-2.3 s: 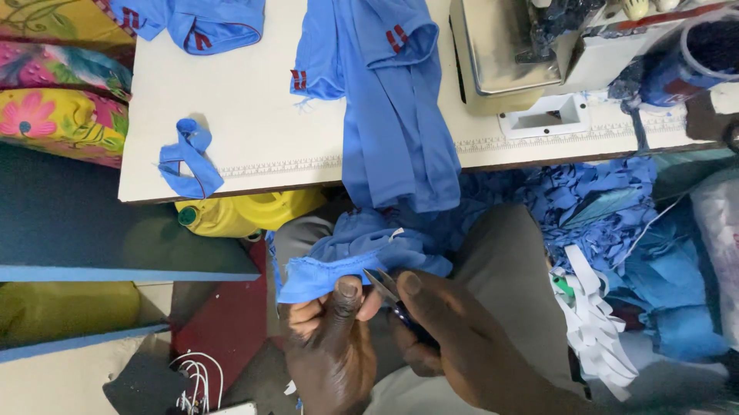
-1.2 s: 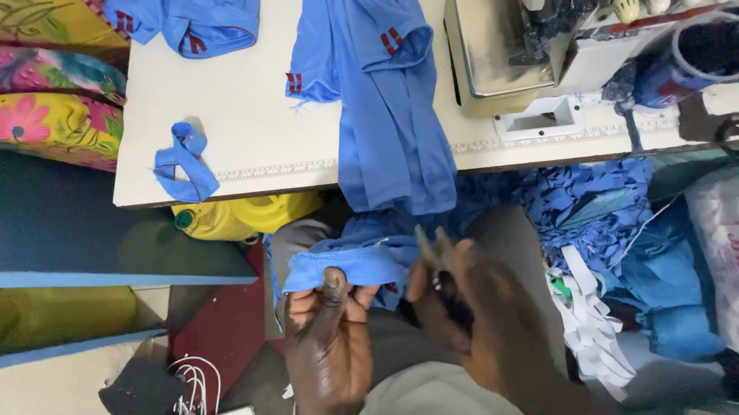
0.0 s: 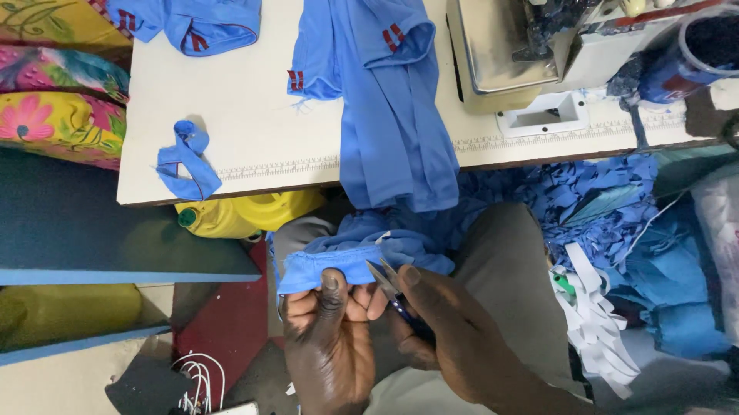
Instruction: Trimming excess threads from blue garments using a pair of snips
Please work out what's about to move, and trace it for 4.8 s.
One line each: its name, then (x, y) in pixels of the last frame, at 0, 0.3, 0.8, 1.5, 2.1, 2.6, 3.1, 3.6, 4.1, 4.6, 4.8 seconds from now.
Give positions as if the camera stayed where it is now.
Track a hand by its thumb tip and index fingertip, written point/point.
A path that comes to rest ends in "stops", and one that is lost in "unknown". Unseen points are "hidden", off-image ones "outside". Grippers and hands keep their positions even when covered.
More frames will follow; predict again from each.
thread snips: (397, 299) (396, 299) (486, 247) (401, 293) (403, 290) (409, 279) (395, 288) (399, 294) (409, 291) (447, 254) (451, 230)
left hand: (335, 271)/(340, 282) (336, 271)/(342, 283) (342, 278)/(342, 260) (326, 267)/(335, 271) (329, 268)/(335, 263) (349, 269)/(363, 285) (342, 256)/(353, 281) (325, 275)/(335, 274) (337, 278)/(343, 298) (356, 289)/(356, 268) (347, 284)/(360, 298)
right hand: (402, 270)/(383, 327) (399, 268)/(397, 335) (516, 225)/(461, 269) (413, 266)/(380, 319) (407, 261)/(407, 329) (414, 245)/(394, 299) (400, 265)/(379, 307) (411, 263)/(382, 315) (417, 258)/(388, 313) (459, 216)/(415, 267) (462, 236)/(424, 243)

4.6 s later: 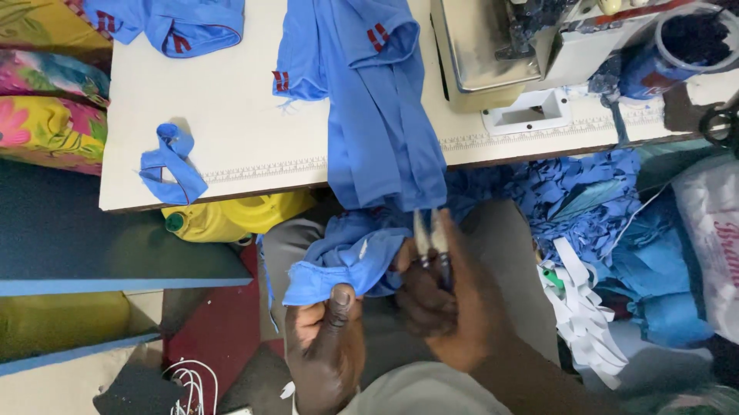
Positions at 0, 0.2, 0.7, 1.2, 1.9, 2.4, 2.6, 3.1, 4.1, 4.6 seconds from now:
thread snips: (433, 254) (436, 230) (398, 261) (408, 283) (384, 290) (396, 290) (402, 288) (394, 290) (391, 285) (410, 279)
left hand: (342, 290)/(343, 269) (332, 286)/(346, 299) (337, 261)/(353, 255) (329, 258)/(348, 258) (322, 268)/(342, 283) (339, 272)/(351, 280) (349, 274)/(365, 279) (315, 267)/(331, 263) (326, 266)/(348, 284) (326, 268)/(339, 247)
right hand: (444, 215)/(402, 267) (446, 235)/(410, 243) (371, 266)/(375, 272) (423, 267)/(372, 284) (386, 265)/(386, 320) (419, 330)/(403, 259) (394, 328)/(414, 257) (403, 264)/(362, 295) (397, 254)/(367, 309) (434, 257)/(378, 292)

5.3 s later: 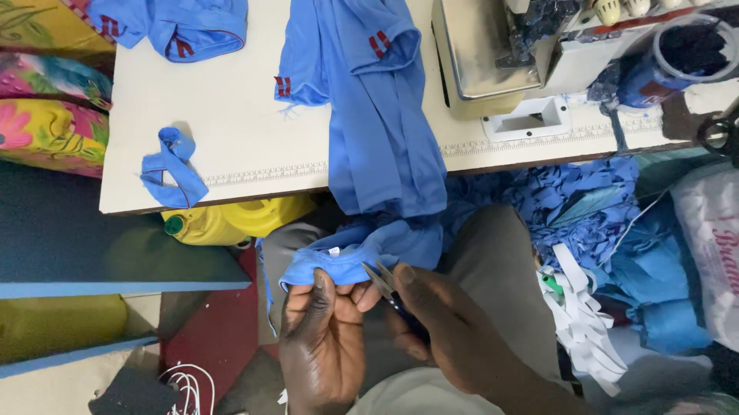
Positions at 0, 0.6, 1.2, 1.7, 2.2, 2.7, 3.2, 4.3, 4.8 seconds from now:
thread snips: (393, 297) (393, 295) (396, 295) (413, 275) (418, 266) (406, 270) (409, 275) (389, 298) (422, 254)
left hand: (325, 275)/(336, 257) (325, 272)/(342, 265) (347, 278)/(353, 291) (360, 282)/(369, 290) (313, 273)/(327, 237) (326, 276)/(351, 263) (329, 269)/(345, 279) (333, 275)/(352, 286) (347, 274)/(358, 236)
right hand: (399, 269)/(392, 326) (397, 267)/(382, 325) (402, 257)/(378, 318) (424, 234)/(398, 309) (384, 264)/(374, 240) (378, 271)/(388, 284) (428, 258)/(381, 283) (392, 270)/(386, 325) (440, 220)/(398, 281)

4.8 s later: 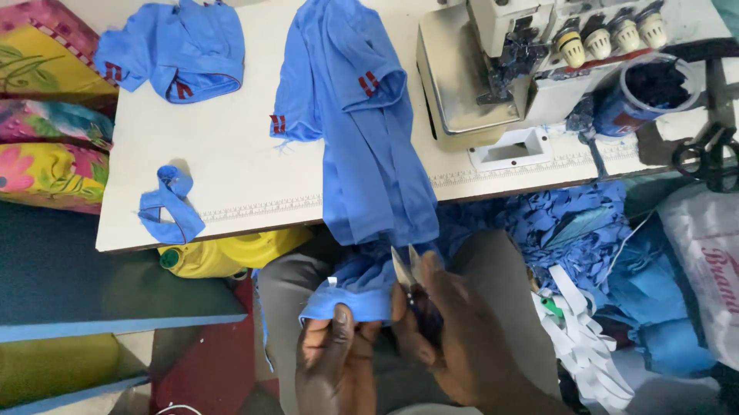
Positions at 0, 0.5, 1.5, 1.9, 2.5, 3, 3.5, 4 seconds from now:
thread snips: (415, 288) (386, 329) (415, 296) (398, 325) (395, 328) (396, 327) (396, 325) (408, 311)
blue shirt with white neck tag: (356, 290) (355, 286) (357, 292) (361, 281) (366, 283) (367, 283) (368, 281) (367, 290)
left hand: (342, 311)/(353, 271) (324, 303)/(346, 311) (356, 323)/(356, 269) (335, 298)/(343, 316) (332, 301)/(346, 322) (335, 300)/(346, 317) (334, 300)/(345, 315) (356, 321)/(366, 284)
right hand: (430, 254)/(393, 316) (389, 302)/(382, 349) (421, 260)/(395, 317) (403, 290)/(386, 350) (400, 294)/(379, 349) (399, 295)/(384, 351) (398, 292)/(390, 350) (418, 272)/(391, 343)

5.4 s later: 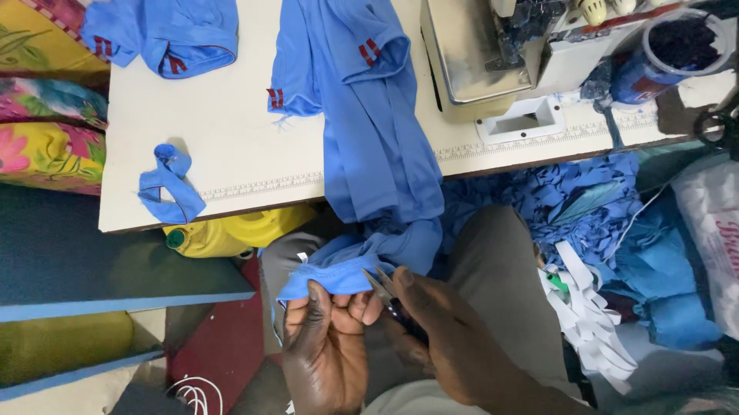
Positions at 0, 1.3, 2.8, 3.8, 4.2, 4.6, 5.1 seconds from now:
thread snips: (394, 305) (430, 283) (402, 293) (389, 305) (386, 309) (388, 307) (393, 296)
blue shirt with white neck tag: (352, 265) (369, 255) (365, 260) (353, 263) stops
left hand: (316, 285)/(336, 285) (362, 278)/(372, 267) (351, 287)/(362, 247) (319, 286)/(330, 283) (317, 289)/(327, 279) (320, 288)/(328, 260) (329, 287)/(350, 279)
right hand: (396, 271)/(405, 332) (429, 343)/(435, 255) (414, 263)/(376, 309) (397, 277)/(363, 321) (393, 281)/(350, 321) (396, 277)/(354, 317) (400, 268)/(383, 325)

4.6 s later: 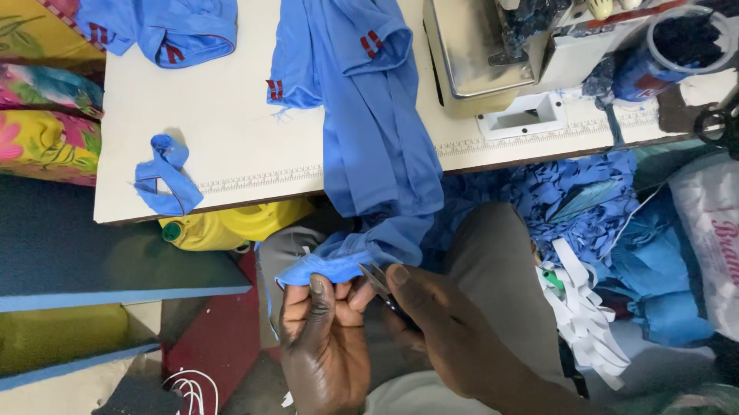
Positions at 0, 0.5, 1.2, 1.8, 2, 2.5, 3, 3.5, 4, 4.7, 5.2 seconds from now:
thread snips: (389, 300) (394, 289) (383, 301) (386, 300) (386, 300) (392, 295) (408, 275) (388, 298) (394, 291) (397, 296) hidden
left hand: (320, 281)/(329, 253) (329, 279)/(351, 272) (308, 279)/(321, 282) (310, 281)/(320, 283) (311, 282)/(321, 282) (320, 284)/(339, 280) (305, 280)/(312, 257) (300, 277)/(312, 261) (312, 279)/(317, 269) (309, 282)/(326, 263) (344, 285)/(348, 256)
right hand: (398, 270)/(355, 310) (402, 260)/(384, 318) (389, 275)/(373, 322) (390, 272)/(394, 324) (390, 271)/(391, 331) (393, 264)/(381, 318) (418, 245)/(383, 300) (396, 273)/(367, 320) (399, 260)/(389, 317) (390, 263)/(395, 325) (379, 285)/(399, 336)

